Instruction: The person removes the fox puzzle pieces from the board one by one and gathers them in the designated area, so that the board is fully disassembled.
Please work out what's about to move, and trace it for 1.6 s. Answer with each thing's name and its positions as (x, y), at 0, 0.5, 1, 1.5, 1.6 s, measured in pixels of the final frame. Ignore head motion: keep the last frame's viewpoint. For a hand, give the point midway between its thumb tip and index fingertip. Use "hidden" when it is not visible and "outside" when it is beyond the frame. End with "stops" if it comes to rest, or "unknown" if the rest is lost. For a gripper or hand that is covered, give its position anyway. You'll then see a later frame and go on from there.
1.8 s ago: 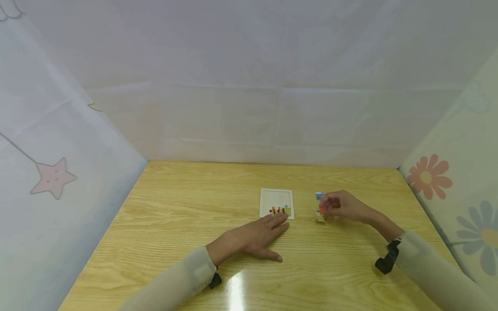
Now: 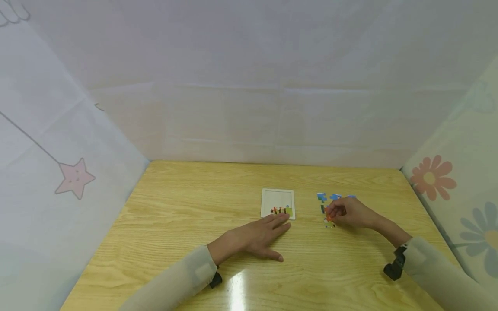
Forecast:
right hand: (324, 218) (311, 209) (290, 202) (278, 202) (275, 202)

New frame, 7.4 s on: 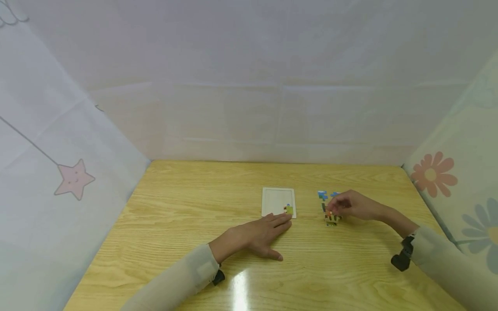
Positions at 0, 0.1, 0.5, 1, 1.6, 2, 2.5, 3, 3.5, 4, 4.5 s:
puzzle piece with dark fox legs: (332, 218) (335, 218) (343, 220) stops
right hand: (325, 212) (328, 213) (335, 215) (339, 217) (339, 218) (338, 217) (333, 210) (317, 204) (298, 200) (286, 201) (283, 205)

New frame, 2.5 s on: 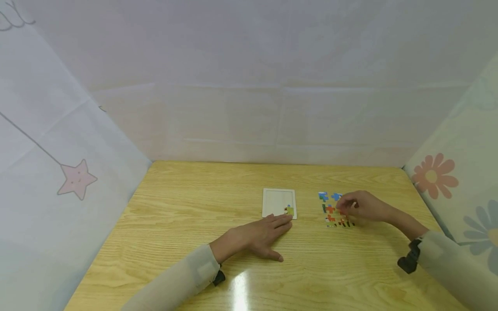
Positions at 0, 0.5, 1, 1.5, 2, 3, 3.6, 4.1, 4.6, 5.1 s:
yellow-green corner puzzle piece with blue tab: (289, 210) (289, 210) (289, 210) (289, 210) (289, 210) (289, 211) (289, 210) (293, 209) (306, 210) (318, 211)
right hand: (334, 211) (318, 205) (298, 201) (286, 202) (284, 206) (284, 206) (283, 206) (288, 203) (299, 205) (311, 206)

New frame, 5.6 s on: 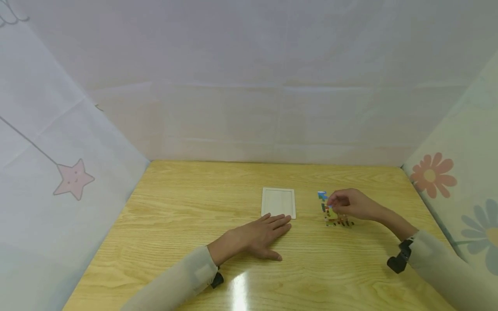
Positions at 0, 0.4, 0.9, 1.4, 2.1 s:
yellow-green corner puzzle piece with blue tab: (331, 212) (342, 213) (355, 218) (364, 222) (366, 222)
right hand: (324, 208) (334, 209) (348, 213) (356, 216) (358, 217)

